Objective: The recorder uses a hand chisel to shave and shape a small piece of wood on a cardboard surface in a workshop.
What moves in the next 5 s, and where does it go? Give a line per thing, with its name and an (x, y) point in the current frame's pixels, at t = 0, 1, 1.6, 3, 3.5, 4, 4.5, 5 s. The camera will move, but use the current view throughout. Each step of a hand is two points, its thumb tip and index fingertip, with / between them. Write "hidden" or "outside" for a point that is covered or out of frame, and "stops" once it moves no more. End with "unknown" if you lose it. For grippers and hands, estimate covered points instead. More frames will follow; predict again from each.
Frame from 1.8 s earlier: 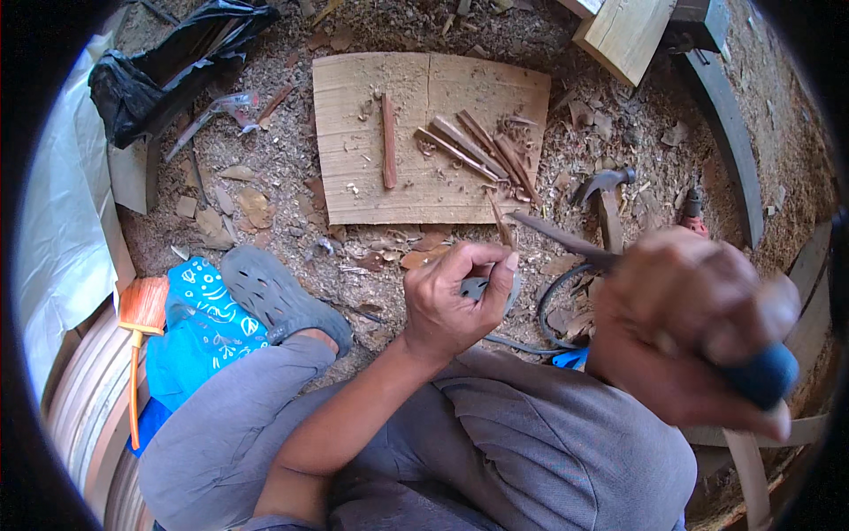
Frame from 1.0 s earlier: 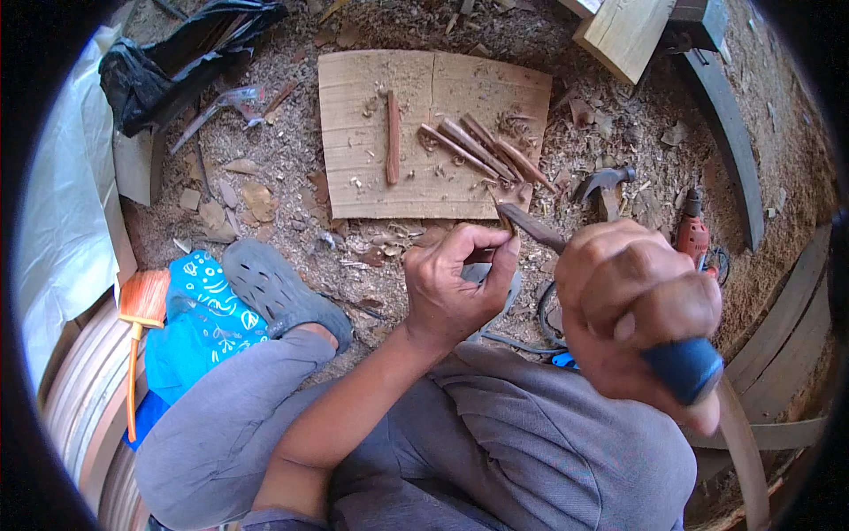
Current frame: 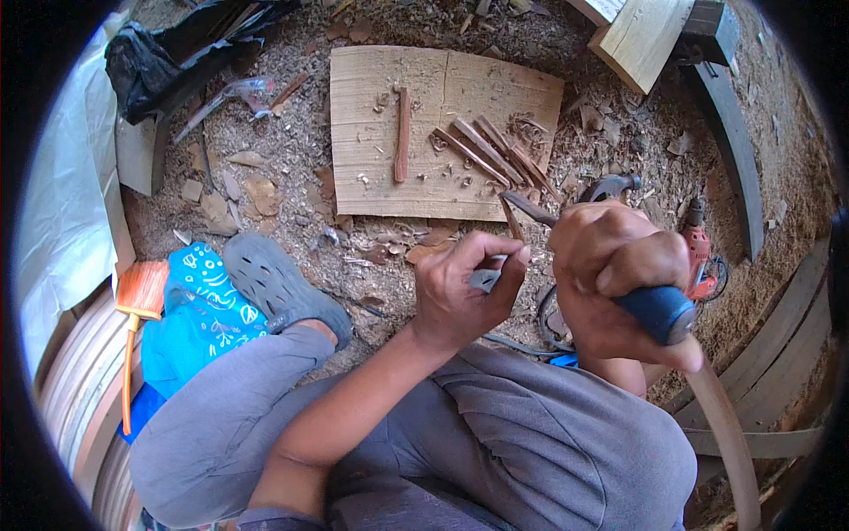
chisel with blue handle: (604, 265) (706, 271) (706, 280) (700, 271) (696, 266) (703, 265) (568, 205) (574, 195)
thin tapered wooden peg: (512, 222) (377, 140) (360, 127) (372, 128) (365, 105) (370, 92) stops
wooden peg with pale cut side: (535, 170) (535, 170) (535, 170) (535, 170) (535, 170) (535, 170) (535, 170) (552, 151)
left hand: (521, 249)/(510, 251) (368, 193)/(357, 187) (364, 174)/(351, 162) (352, 156)/(340, 151) (377, 138)/(355, 127) (464, 168)/(460, 142) (481, 140)/(483, 113) (453, 142)/(447, 131)
right hand: (709, 416)/(654, 310) (766, 394)/(743, 302) (753, 391)/(736, 301) (758, 350)/(724, 280) (756, 344)/(720, 273) (765, 331)/(716, 255) (549, 204)/(565, 192) (560, 191)/(570, 193)

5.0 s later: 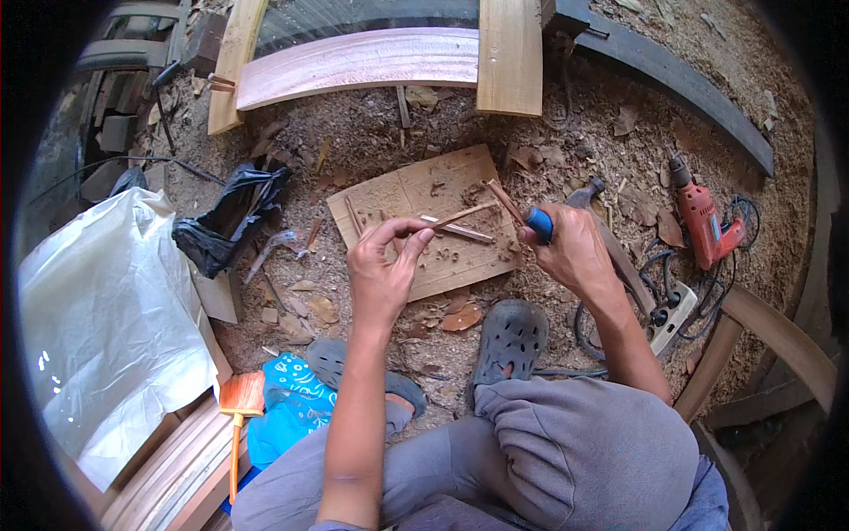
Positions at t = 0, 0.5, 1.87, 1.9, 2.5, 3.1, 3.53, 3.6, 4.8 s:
chisel with blue handle: (544, 227) (516, 237) (544, 247) (545, 247) (523, 245) (462, 248) (584, 209) (584, 212) (469, 290)
reddish-brown wooden peg: (462, 214) (419, 227) (359, 229) stops
wooden peg with pale cut side: (505, 203) (473, 217) (444, 256) (446, 256) (354, 215) (376, 223) (460, 255) stops
squared brown wooden peg: (460, 230) (460, 230) (460, 230) (460, 230) (450, 225) (412, 240) (409, 234) stops
left hand: (428, 233)/(422, 227) (402, 251)/(403, 243) (402, 259)/(400, 249) (403, 258)/(401, 248) (332, 258)/(327, 244) (379, 268)/(364, 260) (470, 285)/(458, 275) (476, 289)/(463, 279) (487, 282)/(480, 283)
right hand: (530, 230)/(541, 227) (502, 242)/(512, 234) (500, 263)/(499, 236) (498, 263)/(498, 236) (486, 242)/(484, 222) (455, 265)/(444, 245) (534, 199)/(539, 194) (539, 201)/(541, 192) (576, 369)/(494, 311)

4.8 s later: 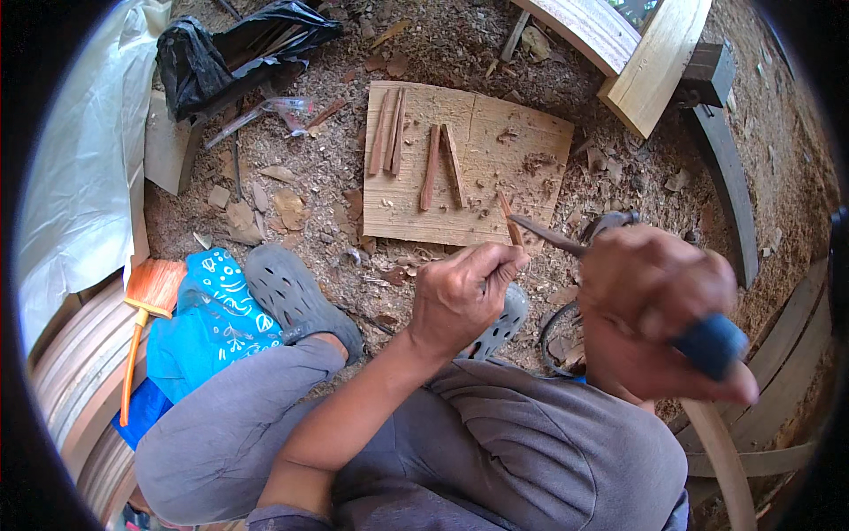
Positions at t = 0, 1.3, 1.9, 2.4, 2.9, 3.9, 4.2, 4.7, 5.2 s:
chisel with blue handle: (630, 285) (644, 279) (593, 226) (661, 274) (648, 254) (633, 246) (632, 251) (598, 232) (587, 234)
left hand: (523, 257)/(513, 254) (526, 238)/(509, 241) (525, 241)/(508, 243) (516, 240)/(498, 241) (517, 248)/(501, 246) (525, 247)/(510, 246) (521, 241)/(505, 239) (531, 245)/(513, 245) (525, 242)/(507, 239)
right hand: (738, 400)/(648, 319) (728, 410)/(644, 318) (697, 332)/(589, 234) (761, 447)/(706, 335) (764, 369)/(682, 285) (768, 373)/(682, 274) (748, 378)/(675, 292) (728, 376)/(621, 254) (704, 369)/(606, 267)

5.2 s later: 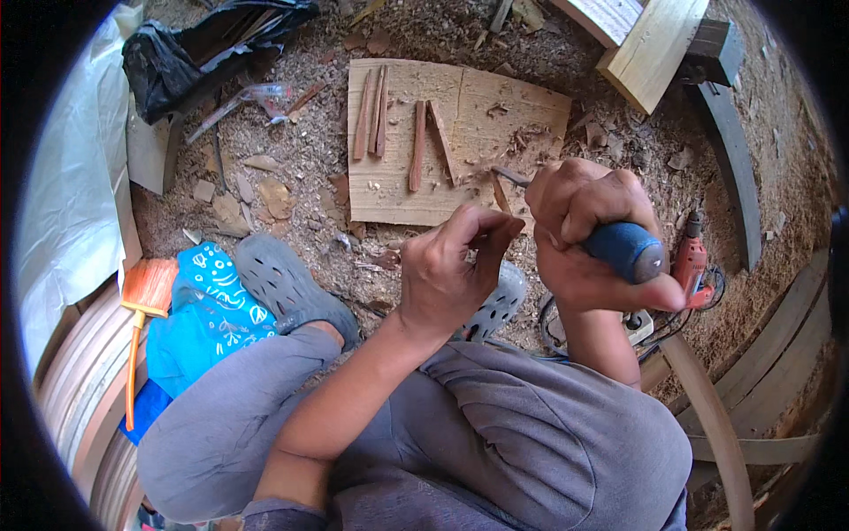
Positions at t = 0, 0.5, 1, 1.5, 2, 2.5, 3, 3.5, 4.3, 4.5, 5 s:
chisel with blue handle: (584, 223) (627, 260) (634, 290) (624, 267) (616, 245) (580, 239) (652, 266) (657, 289) (557, 244) (564, 227) (650, 262)
right hand: (708, 376)/(605, 261) (762, 402)/(664, 301) (746, 460)/(685, 377) (713, 409)/(612, 296) (711, 394)/(603, 290) (685, 372)/(599, 251) (753, 414)/(681, 310) (734, 388)/(628, 293) (692, 404)/(592, 289) (693, 366)/(572, 261) (760, 405)/(691, 313)

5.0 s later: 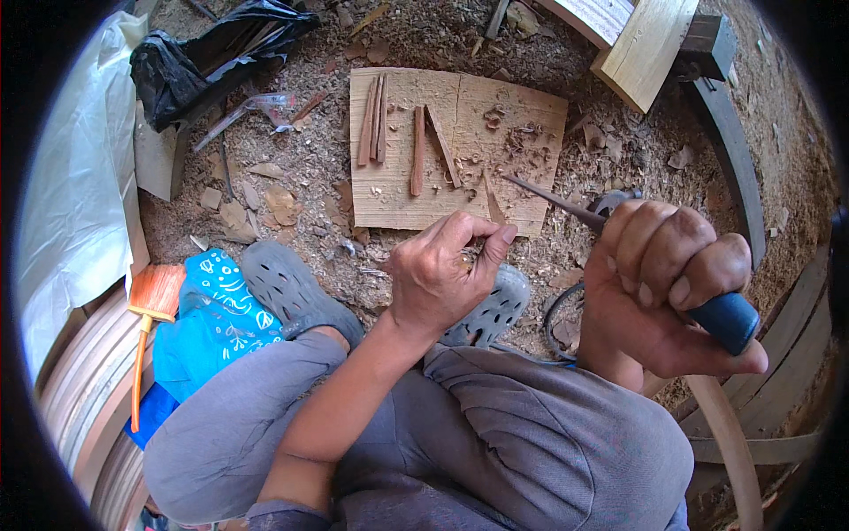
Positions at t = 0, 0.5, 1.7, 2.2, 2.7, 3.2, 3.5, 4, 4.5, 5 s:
chisel with blue handle: (643, 256) (653, 297) (601, 266) (593, 276) (593, 250) (598, 246) (655, 256) (643, 246) (611, 244) (595, 260)
left hand: (512, 231)/(488, 231) (501, 216)/(476, 225) (514, 227)/(487, 234) (508, 219)/(480, 228) (509, 220)/(482, 228) (499, 220)/(476, 224) (486, 220)/(474, 213) (504, 236)/(490, 228) (503, 232)/(494, 223) (504, 232)/(503, 218)
right hand: (762, 396)/(687, 305) (740, 448)/(664, 345) (707, 420)/(631, 300) (656, 406)/(580, 293) (688, 397)/(585, 272) (686, 404)/(597, 274) (752, 409)/(690, 299) (760, 381)/(691, 284) (749, 371)/(646, 285) (731, 342)/(602, 278)

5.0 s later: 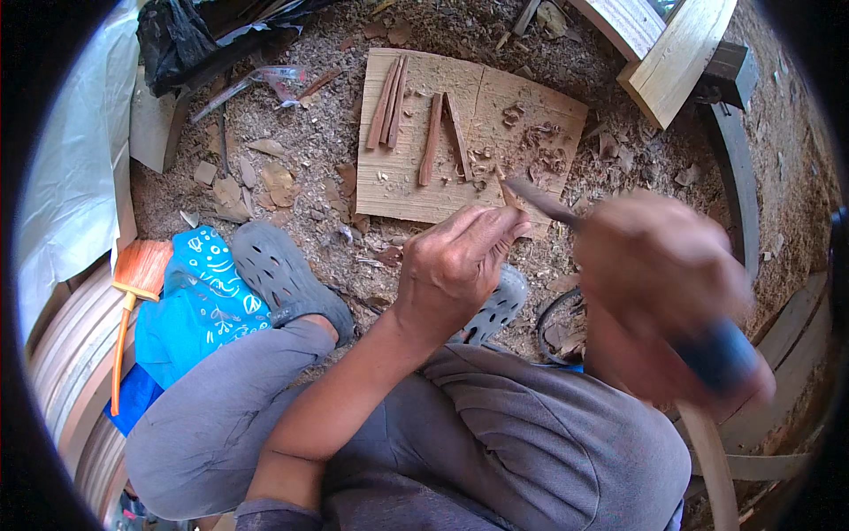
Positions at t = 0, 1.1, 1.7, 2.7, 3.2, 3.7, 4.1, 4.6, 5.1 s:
chisel with blue handle: (630, 272) (605, 262) (611, 265) (660, 265) (666, 299) (621, 262) (591, 242) (592, 247) (591, 263)
left hand: (517, 232)/(518, 217) (519, 232)/(515, 219) (524, 230)/(518, 217) (507, 230)/(503, 221) (519, 226)/(506, 219) (522, 228)/(512, 223) (520, 229)/(511, 223) (520, 226)/(505, 220) (527, 230)/(502, 229)
right hand: (748, 361)/(633, 289) (736, 390)/(631, 321) (718, 374)/(613, 297) (762, 379)/(682, 312) (762, 421)/(687, 357) (742, 385)/(620, 298) (723, 352)/(604, 280) (690, 362)/(585, 273) (711, 390)/(612, 316)

